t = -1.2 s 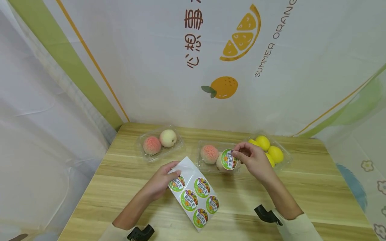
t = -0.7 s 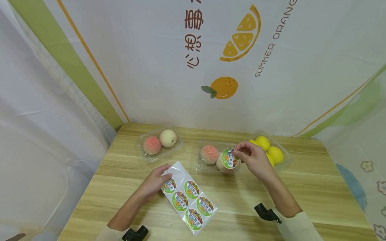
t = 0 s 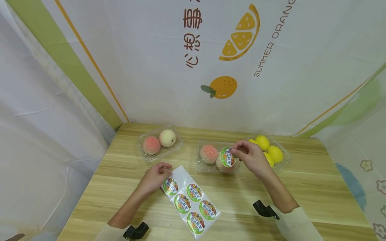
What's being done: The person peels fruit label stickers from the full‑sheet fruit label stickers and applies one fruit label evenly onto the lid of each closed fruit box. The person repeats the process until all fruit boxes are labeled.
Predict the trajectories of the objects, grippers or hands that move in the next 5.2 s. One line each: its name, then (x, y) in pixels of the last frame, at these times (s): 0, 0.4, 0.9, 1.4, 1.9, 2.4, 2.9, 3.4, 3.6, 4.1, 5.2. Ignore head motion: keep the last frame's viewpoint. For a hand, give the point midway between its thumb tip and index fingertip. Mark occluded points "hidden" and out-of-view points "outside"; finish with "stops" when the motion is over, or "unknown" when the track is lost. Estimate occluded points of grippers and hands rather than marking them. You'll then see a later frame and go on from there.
round colorful fruit label: (227, 157) (226, 157) (222, 158) (223, 159) (222, 155) (222, 150) (221, 150) (221, 150) (221, 151) (220, 152) (219, 153)
left hand: (168, 171) (177, 162) (213, 150) (219, 152) (218, 150) (216, 147) (213, 148) (213, 149) (212, 150) (211, 150) (210, 152)
right hand: (230, 151) (228, 151) (222, 151) (221, 153) (221, 153) (222, 153) (224, 152) (225, 150) (225, 151) (224, 151) (221, 153)

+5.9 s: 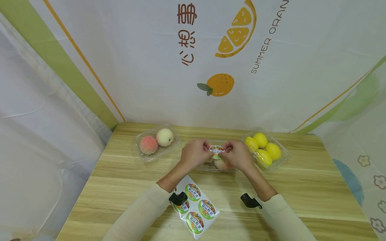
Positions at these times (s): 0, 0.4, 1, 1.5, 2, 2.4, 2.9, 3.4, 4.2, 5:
round colorful fruit label: (216, 151) (217, 151) (216, 152) (216, 152) (216, 152) (216, 152) (216, 152) (215, 151) (214, 144) (214, 137)
clear box of two pink peaches: (216, 160) (216, 160) (216, 160) (216, 160) (216, 160) (216, 160) (216, 157) (215, 156) (214, 149) (214, 142)
left hand: (208, 152) (209, 153) (208, 152) (203, 150) (195, 148) (193, 155) (195, 161) (195, 161) (194, 154) (196, 146)
right hand: (219, 153) (218, 154) (219, 153) (223, 151) (232, 152) (234, 157) (233, 164) (231, 164) (229, 158) (229, 150)

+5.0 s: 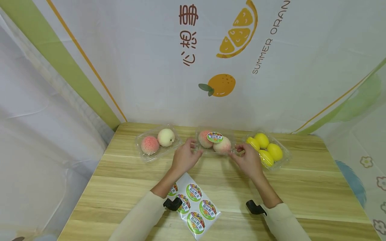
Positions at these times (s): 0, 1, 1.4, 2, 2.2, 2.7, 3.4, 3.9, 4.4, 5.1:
left hand: (197, 146) (196, 142) (197, 142) (193, 145) (189, 147) (165, 146) (137, 150) (135, 150) (137, 150) (142, 149)
right hand: (230, 151) (230, 148) (231, 149) (230, 152) (225, 153) (208, 153) (186, 146) (181, 143) (179, 144) (184, 150)

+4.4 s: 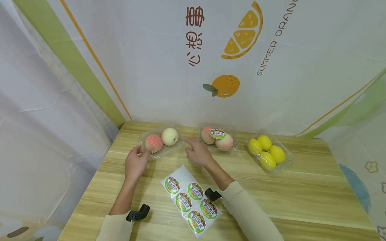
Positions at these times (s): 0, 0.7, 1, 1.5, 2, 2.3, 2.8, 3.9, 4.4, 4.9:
clear box of pink and cream peaches: (162, 141) (168, 145) (170, 147) (172, 153) (175, 159) (181, 162) (193, 165) (216, 167) (220, 167) (220, 167)
left hand: (141, 148) (146, 147) (148, 148) (149, 153) (153, 158) (158, 159) (169, 162) (193, 166) (197, 167) (197, 167)
right hand: (182, 143) (187, 149) (188, 152) (191, 157) (193, 165) (198, 169) (211, 171) (236, 172) (240, 172) (240, 173)

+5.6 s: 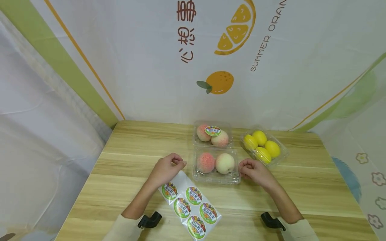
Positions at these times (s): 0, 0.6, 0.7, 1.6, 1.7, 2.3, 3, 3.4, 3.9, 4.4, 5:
sheet of round fruit label stickers: (188, 204) (188, 204) (188, 204) (187, 203) (187, 203) (185, 203) (181, 193) (182, 193) (181, 192) (180, 187) (184, 177)
left hand: (181, 163) (168, 184) (168, 186) (168, 192) (169, 192) (167, 187) (167, 178) (167, 173) (166, 170) (167, 164) (174, 155)

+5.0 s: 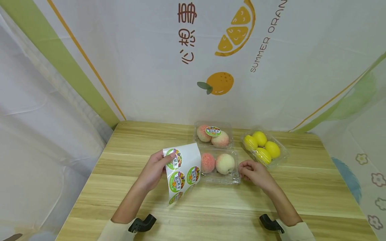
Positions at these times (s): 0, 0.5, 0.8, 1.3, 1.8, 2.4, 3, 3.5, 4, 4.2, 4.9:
sheet of round fruit label stickers: (185, 177) (194, 174) (201, 171) (209, 173) (215, 173) (217, 175) (220, 175) stops
left hand: (174, 155) (185, 151) (192, 149) (200, 150) (207, 151) (209, 152) (213, 154) (213, 153) (211, 152) stops
right hand: (237, 169) (237, 169) (236, 170) (237, 169) (237, 169) (240, 155) (221, 150) (212, 151) stops

